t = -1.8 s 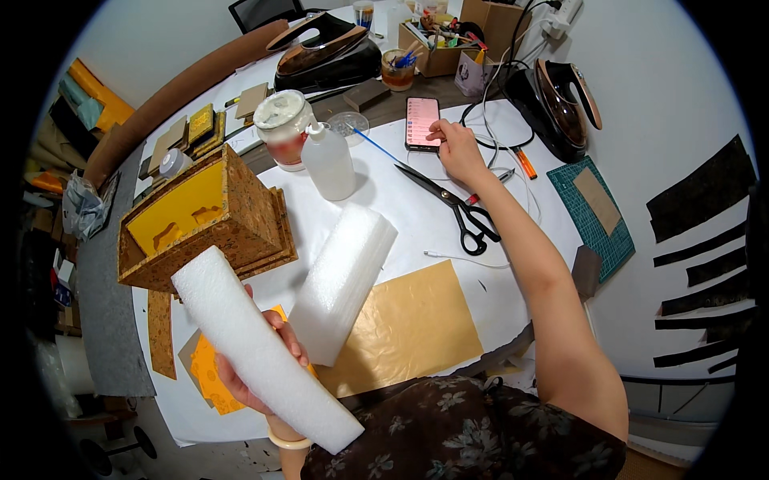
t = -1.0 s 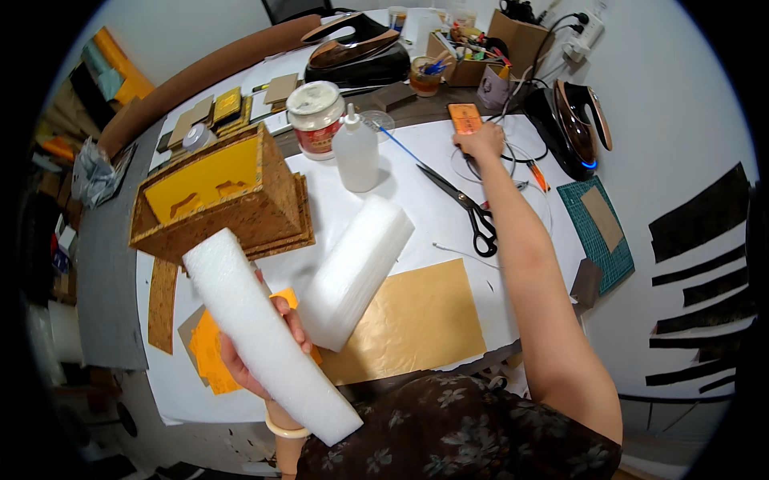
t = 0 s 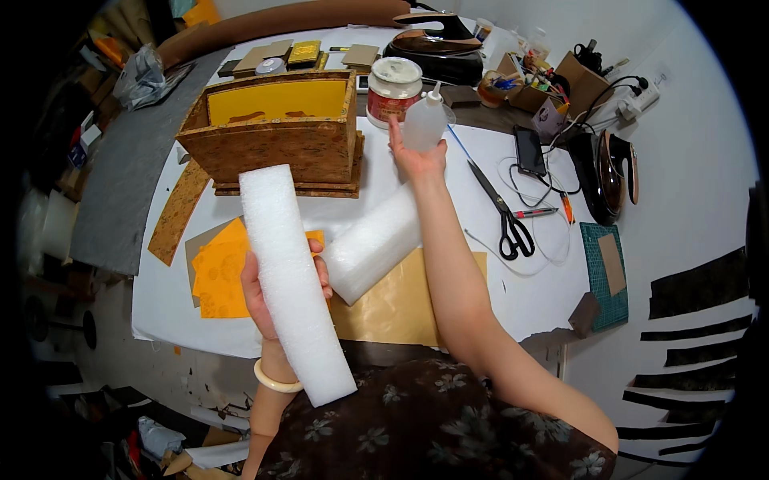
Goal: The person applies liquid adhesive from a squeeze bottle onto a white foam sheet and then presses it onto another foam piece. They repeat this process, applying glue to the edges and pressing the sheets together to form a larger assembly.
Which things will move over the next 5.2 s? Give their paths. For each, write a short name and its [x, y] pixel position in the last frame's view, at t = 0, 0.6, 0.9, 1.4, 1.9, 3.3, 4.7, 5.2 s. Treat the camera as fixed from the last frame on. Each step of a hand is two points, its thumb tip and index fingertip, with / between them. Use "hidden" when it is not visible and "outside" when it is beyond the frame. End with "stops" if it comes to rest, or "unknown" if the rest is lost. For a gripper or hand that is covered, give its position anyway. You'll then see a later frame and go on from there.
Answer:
squeeze glue bottle with yellow label: [424, 124] [423, 94] [388, 95] [370, 98] [354, 69] [337, 97] [309, 222] [387, 254]
thick curved white foam strip: [292, 286] [332, 276] [334, 279] [340, 277] [344, 277] [342, 276] [320, 272] [317, 266]
left hand: [244, 250]/[302, 231] [280, 231]/[354, 230] [280, 232]/[353, 229] [289, 230]/[356, 230] [295, 230]/[351, 220] [291, 233]/[349, 223] [263, 227]/[325, 208] [260, 220]/[324, 212]
right hand: [440, 135]/[415, 115] [480, 95]/[452, 46] [405, 96]/[419, 48] [385, 92]/[403, 45] [360, 73]/[370, 36] [341, 104]/[366, 44] [370, 237]/[371, 130] [431, 256]/[403, 197]

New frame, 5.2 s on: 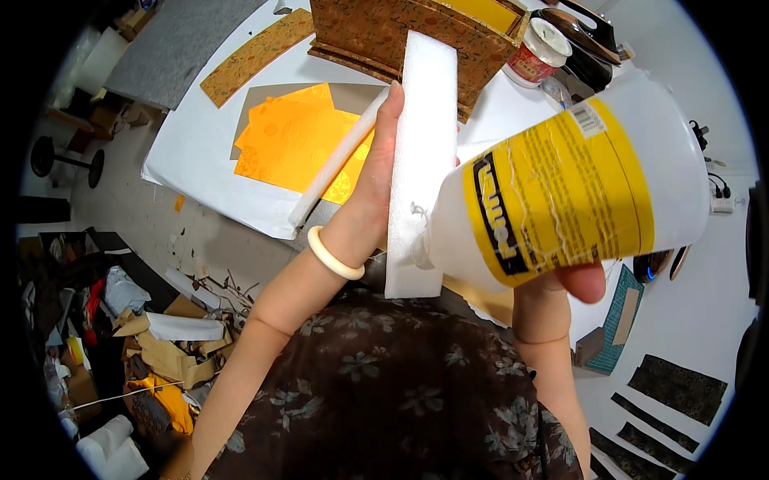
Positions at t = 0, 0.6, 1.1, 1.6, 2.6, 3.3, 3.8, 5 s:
squeeze glue bottle with yellow label: [562, 192] [576, 219] [598, 128] [614, 71] [596, 131] [609, 126] [609, 145] [559, 101]
thick curved white foam strip: [422, 166] [401, 161] [421, 176] [440, 185] [430, 180] [436, 180] [442, 183] [435, 144]
left hand: [388, 86]/[453, 116] [360, 82]/[427, 110] [377, 86]/[454, 119] [407, 97]/[484, 148] [399, 99]/[475, 114] [412, 90]/[479, 124] [420, 93]/[483, 130] [449, 125]/[446, 88]
right hand: [573, 217]/[551, 148] [605, 301]/[578, 181] [634, 165]/[617, 88] [640, 75]/[635, 48] [616, 192]/[605, 91] [624, 161]/[622, 87] [627, 191]/[626, 115] [564, 112]/[558, 89]

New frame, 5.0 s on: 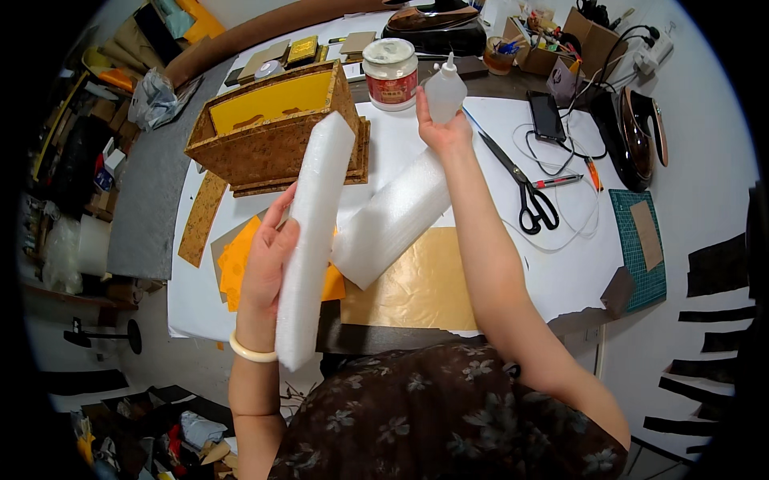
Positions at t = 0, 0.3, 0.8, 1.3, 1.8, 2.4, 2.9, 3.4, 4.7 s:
thick curved white foam strip: [310, 238] [361, 184] [383, 194] [390, 198] [389, 201] [389, 200] [371, 200] [382, 200] [383, 214]
layered white foam block: [392, 220] [392, 220] [392, 220] [392, 220] [392, 220] [392, 220] [397, 222] [398, 224] [396, 247]
left hand: [299, 224]/[301, 186] [363, 214]/[350, 154] [398, 202]/[393, 151] [400, 207]/[399, 156] [400, 207]/[399, 157] [399, 206]/[397, 158] [304, 219]/[285, 196] [359, 266]/[325, 231] [388, 235]/[390, 180]
right hand: [455, 99]/[434, 85] [463, 115]/[441, 124] [455, 138]/[435, 135] [446, 185]/[438, 138] [440, 182]/[433, 142] [438, 176]/[431, 143] [444, 156]/[441, 126] [423, 165]/[415, 137] [402, 211]/[384, 152]

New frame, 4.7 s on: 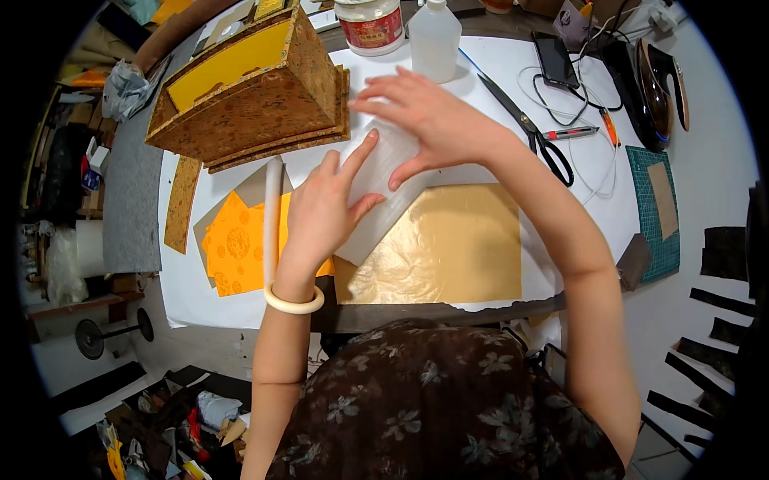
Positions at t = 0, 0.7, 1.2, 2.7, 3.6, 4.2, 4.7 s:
squeeze glue bottle with yellow label: [434, 41] [434, 41] [434, 41] [585, 60] [553, 131] [549, 132] [548, 137]
thick curved white foam strip: [371, 174] [371, 162] [379, 152] stops
layered white foam block: [388, 212] [388, 209] [401, 176] stops
thin white foam sheet: [272, 226] [272, 226] hidden [291, 209] [354, 161] stops
left hand: [378, 200]/[375, 137] [385, 206]/[382, 138] [308, 185]/[271, 149] [273, 223]/[295, 208] [349, 146]/[340, 132] [351, 150]/[340, 137] [351, 150]/[340, 141]
right hand: [392, 171]/[365, 105] [394, 186]/[373, 123] [422, 103]/[434, 48] [625, 93]/[570, 50] [590, 133]/[553, 102] stops

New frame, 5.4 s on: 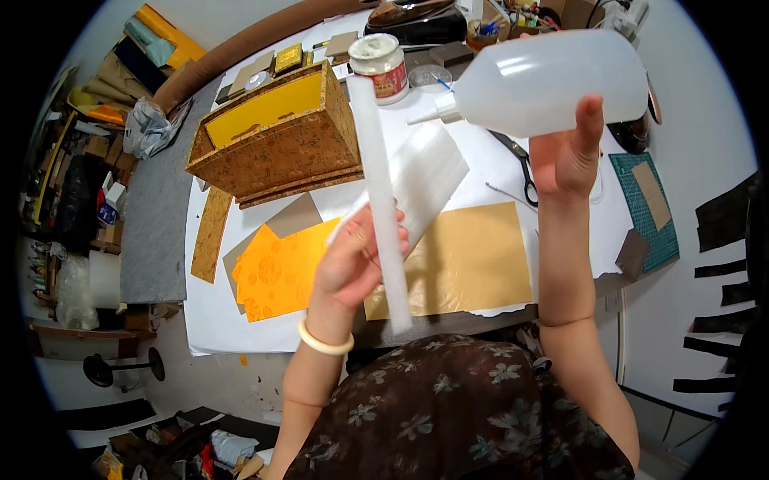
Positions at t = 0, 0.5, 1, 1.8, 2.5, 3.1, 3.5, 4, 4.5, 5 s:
squeeze glue bottle with yellow label: [547, 84] [403, 18] [370, 27] [364, 39] [387, 54] [399, 89] [458, 115] [498, 201] [446, 145] [434, 42]
thin white foam sheet: [381, 204] [401, 230] [402, 231] [398, 232] [392, 232] [382, 229] [381, 226] [368, 220] [382, 223] [394, 229]
left hand: [362, 214]/[389, 201] [386, 242]/[411, 221] [388, 241]/[411, 219] [391, 246]/[407, 219] [384, 245]/[400, 217] [371, 236]/[387, 208] [362, 226]/[384, 212] [349, 218]/[377, 210] [364, 222]/[383, 211] [378, 236]/[400, 223]
right hand: [588, 102]/[562, 47] [359, 2]/outside outside [320, 10]/outside [355, 31]/outside [374, 82]/outside [461, 135]/[476, 55] [474, 253]/[488, 149] [451, 184]/[459, 82] [426, 10]/outside

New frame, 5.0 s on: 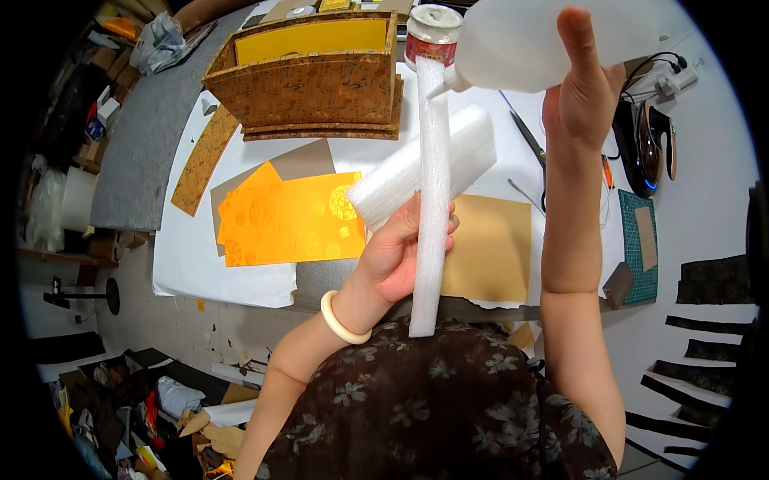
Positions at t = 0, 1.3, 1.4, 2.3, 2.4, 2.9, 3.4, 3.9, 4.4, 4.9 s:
squeeze glue bottle with yellow label: [553, 38] [566, 44] [569, 53] [576, 89] [579, 96] [573, 136] [570, 178] [571, 209] [562, 186] [561, 135]
thin white foam sheet: [434, 197] [429, 195] [427, 194] [426, 190] [426, 189] [420, 185] [404, 180] [399, 170] [407, 173] [427, 185]
left hand: [416, 199]/[441, 192] [417, 213]/[439, 186] [416, 212]/[438, 184] [411, 203]/[436, 188] [408, 200]/[435, 189] [404, 192]/[424, 180] [384, 164]/[415, 163] [374, 157]/[404, 153] [389, 161]/[419, 162] [407, 179]/[426, 167]
right hand: [578, 15]/outside [600, 29]/outside [610, 43]/outside [626, 116]/[617, 44] [630, 131]/[612, 53] [645, 177]/[610, 71] [628, 239]/[587, 133] [626, 284]/[585, 159] [640, 262]/[583, 131] [624, 168]/[597, 81]

